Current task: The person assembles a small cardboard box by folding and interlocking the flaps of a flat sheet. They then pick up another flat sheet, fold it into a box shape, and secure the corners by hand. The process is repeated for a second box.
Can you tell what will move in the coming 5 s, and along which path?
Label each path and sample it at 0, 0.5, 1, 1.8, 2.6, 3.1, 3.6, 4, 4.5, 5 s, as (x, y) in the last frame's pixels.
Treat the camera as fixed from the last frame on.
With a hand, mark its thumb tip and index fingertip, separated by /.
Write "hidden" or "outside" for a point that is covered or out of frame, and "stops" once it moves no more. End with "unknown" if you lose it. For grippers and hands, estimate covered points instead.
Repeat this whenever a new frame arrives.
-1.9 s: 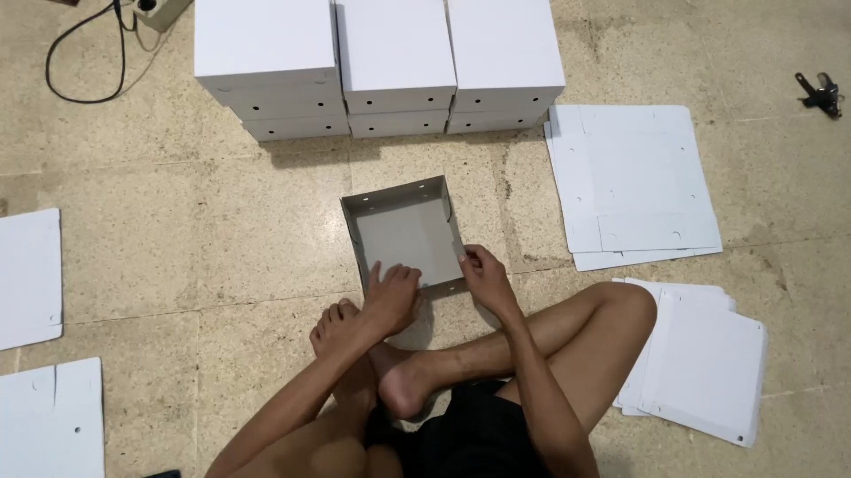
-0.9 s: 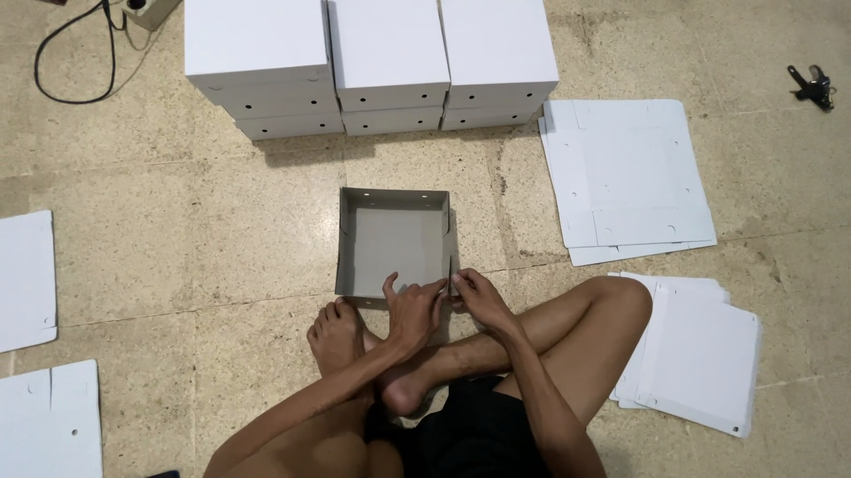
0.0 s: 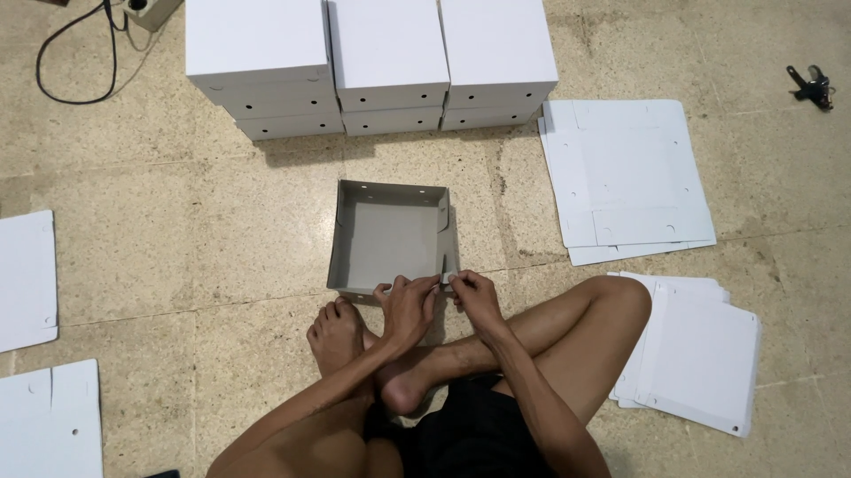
open cardboard box with gray interior: (390, 239) (390, 242) (390, 242) (391, 242) (414, 255) (418, 265) stops
left hand: (435, 288)/(439, 280) (440, 292)/(445, 282) (438, 291)/(445, 279) (435, 297)/(438, 268) (364, 302)/(355, 295) (366, 313)/(354, 318) (367, 313)/(357, 320) (361, 304)/(359, 316) (362, 301)/(355, 316) (371, 303)/(357, 312)
right hand: (452, 277)/(450, 285) (456, 275)/(454, 287) (453, 275)/(451, 286) (447, 278)/(447, 284) (467, 289)/(476, 302) (471, 297)/(481, 309) (469, 296)/(480, 305) (466, 298)/(480, 300) stops

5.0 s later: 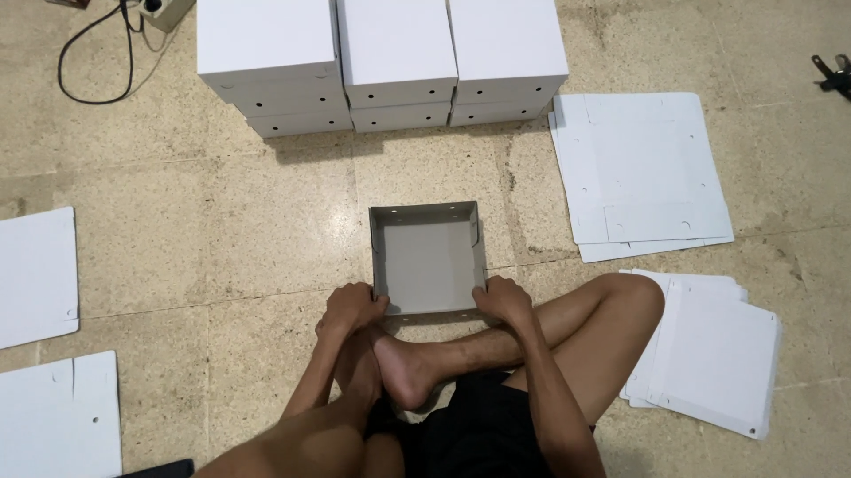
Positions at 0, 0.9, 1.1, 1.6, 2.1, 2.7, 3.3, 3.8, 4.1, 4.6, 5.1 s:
left hand: (382, 301)/(368, 309) (380, 309)/(361, 315) (380, 307)/(361, 316) (378, 309)/(363, 318) (377, 308)/(365, 317) (384, 303)/(368, 312) (381, 309)/(366, 311) (379, 310)/(364, 311) (379, 310)/(363, 312) (381, 308)/(364, 310) (376, 267)/(361, 257)
right hand: (480, 293)/(490, 295) (480, 295)/(495, 298) (481, 297)/(495, 295) (478, 298)/(492, 295) (478, 298)/(492, 293) (475, 296)/(490, 303) (480, 300)/(493, 307) (478, 301)/(489, 304) (478, 300)/(489, 301) (476, 300)/(488, 299) (458, 288)/(475, 304)

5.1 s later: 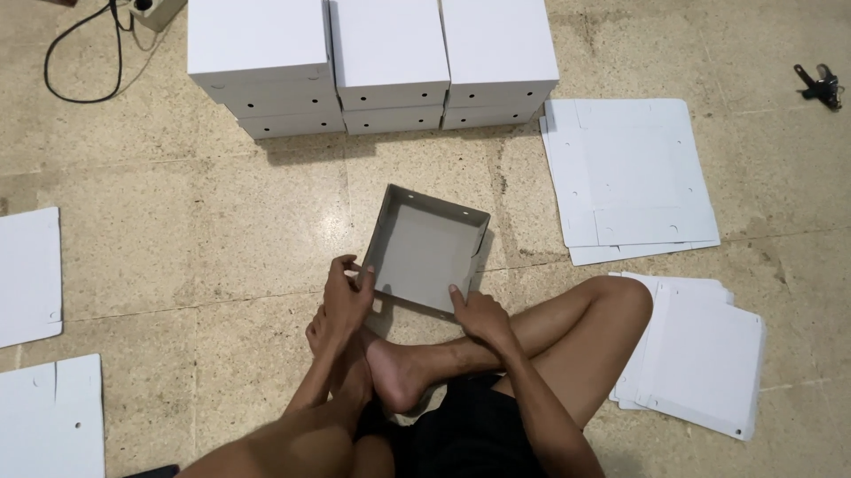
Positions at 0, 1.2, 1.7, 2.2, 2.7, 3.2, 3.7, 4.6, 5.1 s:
open cardboard box with gray interior: (424, 251) (411, 239) (413, 240) (416, 239) (424, 237) (410, 249) (424, 256) stops
left hand: (370, 268)/(354, 259) (385, 300)/(391, 300) (371, 306)/(378, 299) (370, 304)/(377, 300) (388, 283)/(360, 255) (380, 274)/(340, 249) (389, 292)/(361, 249) (378, 293)/(374, 307) (379, 306)/(365, 315)
right hand: (451, 289)/(468, 306) (457, 288)/(452, 282) (458, 289)/(451, 287) (457, 287)/(451, 287) (441, 300)/(438, 286) (423, 290)/(422, 272) (479, 280)/(484, 287) (480, 294)/(489, 305) (477, 292)/(490, 299)

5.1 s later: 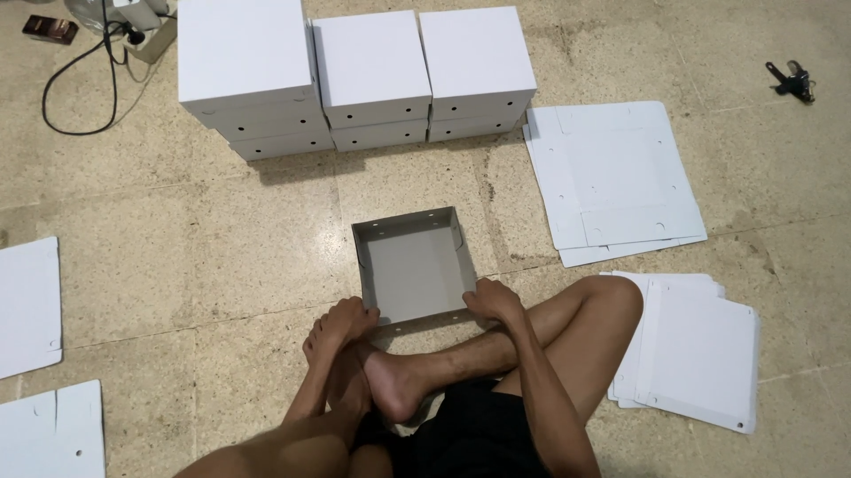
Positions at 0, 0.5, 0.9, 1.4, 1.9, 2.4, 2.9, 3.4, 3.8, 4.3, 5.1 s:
open cardboard box with gray interior: (414, 268) (411, 271) (411, 271) (411, 272) (411, 270) (411, 264) (411, 268) (411, 267) (411, 270) (414, 273) (425, 230)
left hand: (371, 316)/(359, 326) (372, 318)/(356, 328) (370, 317)/(359, 333) (365, 320)/(355, 334) (368, 318)/(354, 330) (370, 252)/(339, 248) (355, 235)/(354, 240) (353, 233)/(353, 242) (358, 239)/(355, 245) (361, 237)/(367, 227) (360, 245)/(330, 227)
right hand: (469, 297)/(483, 303) (468, 297)/(482, 299) (468, 296)/(481, 303) (467, 297)/(480, 303) (466, 298)/(481, 298) (456, 253)/(475, 250) (457, 228)/(454, 242) (456, 226)/(454, 241) (458, 230)/(452, 242) (447, 227)/(433, 214) (483, 224)/(484, 216)

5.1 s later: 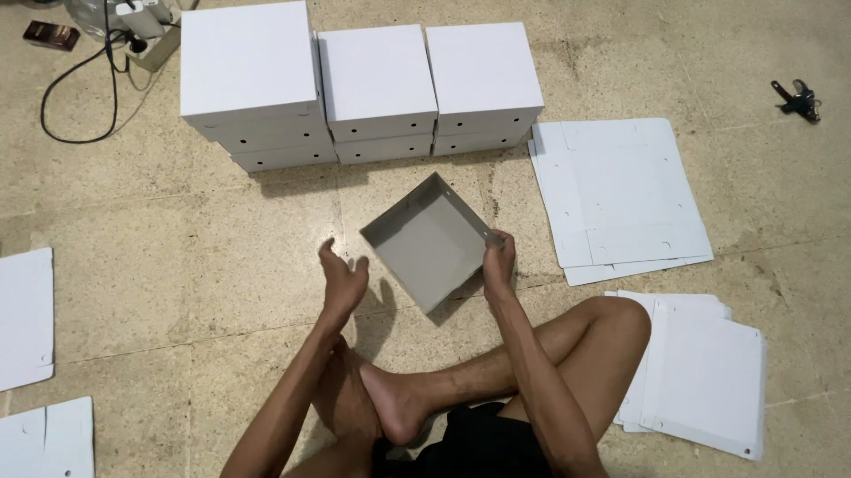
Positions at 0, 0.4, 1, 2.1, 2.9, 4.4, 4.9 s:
open cardboard box with gray interior: (431, 244) (417, 234) (413, 237) (398, 237) (417, 241) stops
left hand: (365, 259)/(334, 241) (390, 295)/(368, 263) (371, 298)/(365, 268) (361, 287)/(349, 258) (391, 294)/(371, 271) (371, 277)/(360, 258) (403, 306)/(380, 266)
right hand: (490, 240)/(491, 231) (455, 279)/(469, 251) (456, 281)/(461, 256) (458, 290)/(482, 256) (466, 283)/(467, 260) (468, 287)/(497, 251) (466, 286)/(477, 255)

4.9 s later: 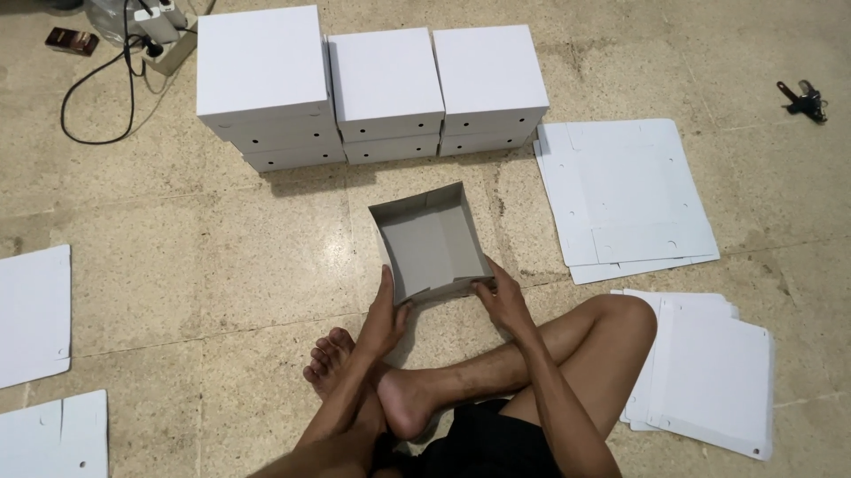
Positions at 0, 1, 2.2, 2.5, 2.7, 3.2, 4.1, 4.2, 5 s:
open cardboard box with gray interior: (428, 246) (429, 247) (430, 250) (432, 243) (418, 256) (422, 269) (425, 281) stops
left hand: (409, 306)/(387, 266) (392, 301)/(402, 302) (383, 299)/(396, 298) (403, 292)/(371, 262) (396, 286)/(338, 266) (389, 301)/(370, 271) (373, 317)/(369, 324) (373, 320)/(369, 327) (379, 331)/(368, 344)
right hand: (472, 286)/(482, 256) (469, 296)/(465, 293) (463, 299)/(461, 300) (443, 307)/(443, 296) (413, 328)/(412, 315) (477, 292)/(485, 292) (481, 309)/(492, 313) (479, 309)/(491, 312) (476, 318)/(491, 316)

